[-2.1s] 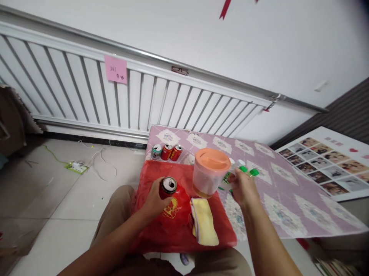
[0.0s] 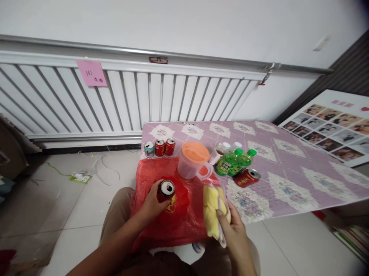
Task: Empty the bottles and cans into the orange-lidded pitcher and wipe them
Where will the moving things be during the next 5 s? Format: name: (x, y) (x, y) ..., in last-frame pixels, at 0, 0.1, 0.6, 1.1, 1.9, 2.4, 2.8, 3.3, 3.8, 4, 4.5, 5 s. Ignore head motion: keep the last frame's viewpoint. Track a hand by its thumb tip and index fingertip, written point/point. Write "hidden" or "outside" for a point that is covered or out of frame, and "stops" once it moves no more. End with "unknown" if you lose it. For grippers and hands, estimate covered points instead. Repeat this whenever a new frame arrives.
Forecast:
red can with dark rim: (165, 192) (167, 193) (169, 196) (168, 194) (167, 190) (168, 191) (163, 187) (163, 186) (175, 197) (175, 200) (170, 190) (173, 191)
yellow cloth: (215, 212) (206, 210) (188, 186) (192, 191) (183, 201) (181, 202) (184, 209) (176, 205) (184, 215) (182, 216) (181, 203) (181, 210)
left hand: (168, 200)/(163, 181) (170, 201)/(166, 181) (171, 207)/(169, 185) (171, 202)/(167, 185) (169, 196)/(164, 181) (173, 200)/(167, 180) (167, 196)/(162, 177) (169, 195)/(161, 177) (169, 207)/(173, 183) (170, 214)/(175, 190) (172, 203)/(168, 178) (170, 200)/(170, 181)
right hand: (217, 210)/(218, 197) (208, 205)/(208, 192) (188, 197)/(174, 187) (186, 200)/(177, 190) (183, 215)/(168, 201) (186, 202)/(182, 184) (188, 204)/(184, 190) (179, 202)/(180, 186) (187, 202)/(185, 189) (185, 205)/(182, 188) (185, 202)/(185, 187) (184, 201)/(184, 188)

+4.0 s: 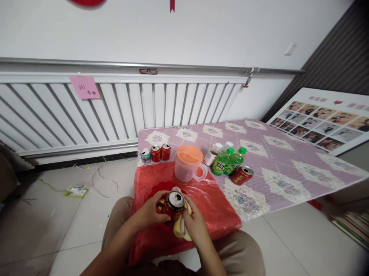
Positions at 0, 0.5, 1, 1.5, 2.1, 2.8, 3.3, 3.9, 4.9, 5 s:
red can with dark rim: (173, 204) (168, 195) (170, 195) (169, 196) (164, 188) (167, 193) (157, 186) (168, 194) (175, 200) (176, 201)
yellow cloth: (182, 219) (179, 206) (180, 214) (180, 211) (177, 211) (179, 208) (177, 212) (170, 231) (201, 203) (210, 214)
left hand: (169, 218)/(172, 194) (171, 207)/(165, 183) (168, 205)/(167, 185) (170, 210)/(167, 188) (169, 199)/(161, 181) (169, 206)/(164, 186) (163, 194)/(155, 180) (172, 204)/(164, 183) unknown
right hand: (183, 208)/(179, 191) (182, 205)/(182, 189) (182, 204)/(182, 191) (183, 204)/(180, 190) (180, 209)/(176, 194) (182, 205)/(179, 190) (181, 210)/(175, 194) (173, 206)/(169, 200) (194, 212)/(195, 196) (185, 220)/(187, 195)

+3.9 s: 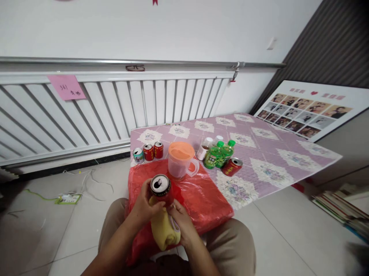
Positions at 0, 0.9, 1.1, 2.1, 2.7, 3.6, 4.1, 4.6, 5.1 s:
red can with dark rim: (161, 191) (169, 197) (171, 198) hidden (225, 173) (223, 169) stops
yellow cloth: (164, 227) (194, 196) (201, 204) stops
right hand: (166, 202)/(162, 197) (188, 205)/(189, 190) (180, 214)/(181, 190) unknown

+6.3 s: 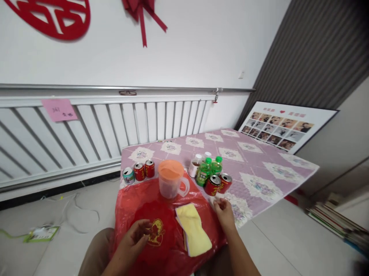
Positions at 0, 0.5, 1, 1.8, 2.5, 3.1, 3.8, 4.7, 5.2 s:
red can with silver top: (149, 169) (149, 169) (149, 169) (151, 167) (139, 185) (133, 219) (147, 217) (149, 215) (150, 214)
left hand: (150, 234)/(150, 224) (139, 210)/(141, 200) (150, 169)/(146, 158) (152, 167)/(151, 156) (140, 186)/(133, 166) (135, 216)/(123, 196) (148, 218)/(141, 196) (151, 222)/(146, 201) (151, 222)/(147, 201)
right hand: (214, 200)/(218, 199) (210, 206)/(210, 206) (212, 205)/(211, 208) (211, 206)/(210, 209) (210, 206)/(209, 207) (209, 206)/(208, 206) (209, 207)/(208, 207) (194, 190)/(194, 189) (177, 174)/(179, 180)

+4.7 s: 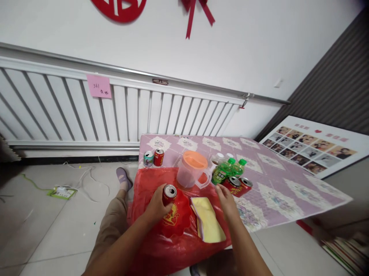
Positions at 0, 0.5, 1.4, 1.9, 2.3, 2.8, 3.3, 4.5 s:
clear pitcher with orange lid: (191, 169) (190, 168) (211, 179) (211, 198) (206, 198) (201, 196) (197, 193) (194, 192)
right hand: (216, 185)/(214, 185) (204, 165)/(203, 172) (234, 168)/(240, 182) (226, 182)/(229, 191) (218, 183)/(221, 189) (210, 182)/(214, 187) (204, 182)/(209, 186) (200, 181)/(208, 186)

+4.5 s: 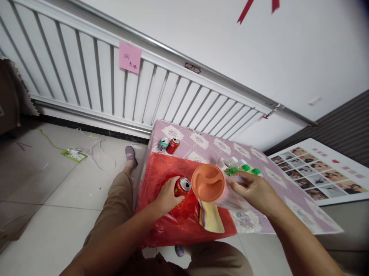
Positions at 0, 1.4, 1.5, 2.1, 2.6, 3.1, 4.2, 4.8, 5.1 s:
right hand: (228, 180)/(234, 186) (227, 180)/(233, 186) (228, 180)/(234, 186) (228, 181)/(234, 186) (226, 180)/(233, 186) (224, 180)/(228, 184) stops

